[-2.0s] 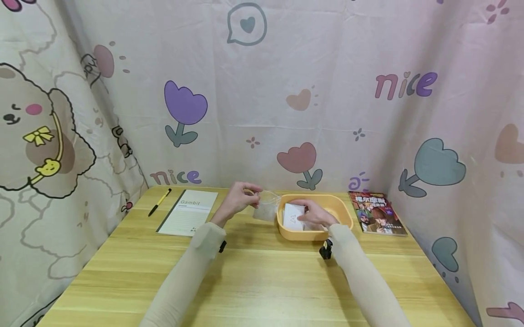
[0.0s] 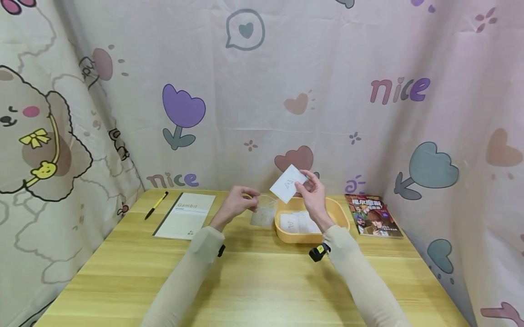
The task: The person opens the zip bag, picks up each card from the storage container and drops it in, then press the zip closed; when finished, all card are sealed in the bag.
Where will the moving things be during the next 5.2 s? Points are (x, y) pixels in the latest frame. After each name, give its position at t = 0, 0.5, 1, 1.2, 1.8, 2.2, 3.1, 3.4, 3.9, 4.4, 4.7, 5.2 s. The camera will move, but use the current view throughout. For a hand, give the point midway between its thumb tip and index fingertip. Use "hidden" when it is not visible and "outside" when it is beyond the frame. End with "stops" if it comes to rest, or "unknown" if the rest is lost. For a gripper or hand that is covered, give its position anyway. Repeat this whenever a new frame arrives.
white paper card: (288, 183) (280, 181) (274, 189) (271, 193) (267, 201) (264, 213) hidden hidden hidden hidden hidden hidden
right hand: (294, 178) (287, 177) (278, 182) (274, 185) (270, 191) (269, 194) (271, 195) (275, 193) (282, 202) (286, 211) (286, 215) (289, 220)

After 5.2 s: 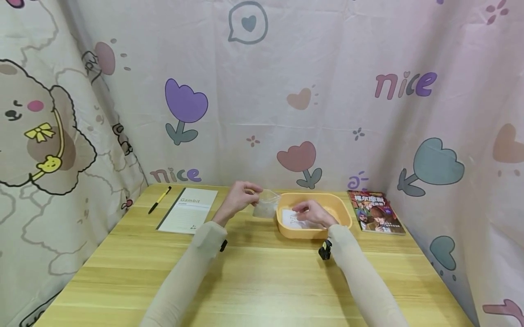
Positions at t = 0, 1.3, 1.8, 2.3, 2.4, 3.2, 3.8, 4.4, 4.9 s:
white paper card: (292, 218) (292, 216) (293, 214) (294, 200) (295, 196) (294, 181) (283, 178) (275, 190) (273, 195)
right hand: (292, 216) (290, 219) (290, 207) (295, 192) (296, 189) (299, 174) (290, 175) (278, 182) (273, 187)

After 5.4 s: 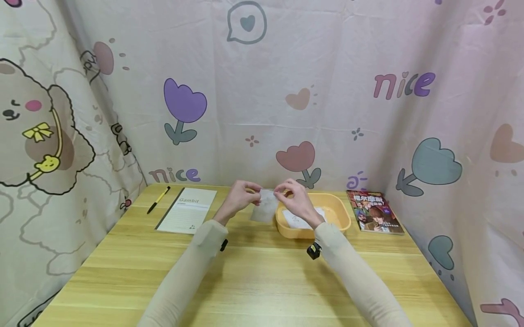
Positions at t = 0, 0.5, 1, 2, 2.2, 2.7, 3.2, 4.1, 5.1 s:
white paper card: (295, 218) (295, 218) (295, 218) (295, 218) (295, 218) (295, 218) (295, 218) (296, 214) (293, 191)
right hand: (270, 194) (273, 193) (279, 195) (291, 214) (291, 215) (291, 218) (291, 218) (292, 209) (294, 186)

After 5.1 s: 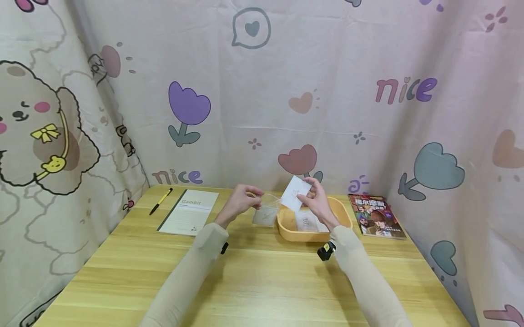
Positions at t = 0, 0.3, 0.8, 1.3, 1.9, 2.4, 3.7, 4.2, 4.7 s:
white paper card: (296, 193) (296, 186) (289, 180) (279, 188) (273, 200) (267, 210) hidden hidden hidden
right hand: (296, 188) (299, 183) (294, 178) (281, 182) (273, 191) (271, 198) (293, 204) (304, 215) (306, 220)

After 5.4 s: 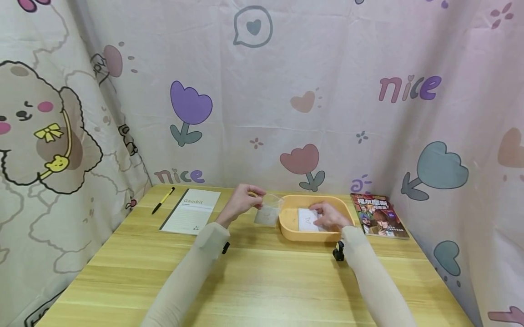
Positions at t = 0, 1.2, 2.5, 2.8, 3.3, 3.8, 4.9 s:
white paper card: (309, 220) (309, 220) (309, 220) (309, 220) (309, 220) (308, 219) (308, 209)
right hand: (308, 219) (309, 219) (305, 219) (304, 220) (304, 220) (304, 221) (305, 204)

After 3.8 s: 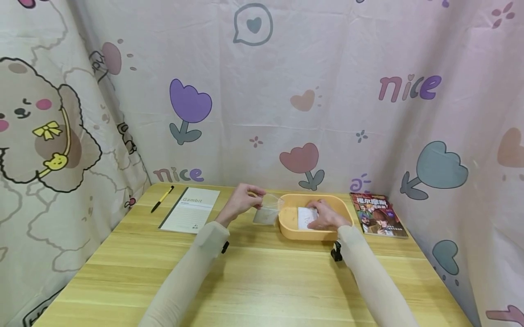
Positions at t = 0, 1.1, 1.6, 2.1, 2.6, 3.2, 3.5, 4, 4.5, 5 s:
white paper card: (308, 218) (307, 208) (303, 202) (300, 186) (293, 179) (281, 186) (277, 190) (273, 200) (268, 210) hidden
right hand: (304, 220) (305, 203) (302, 198) (300, 182) (295, 176) (281, 181) (277, 182) (271, 192) (272, 199) (276, 198)

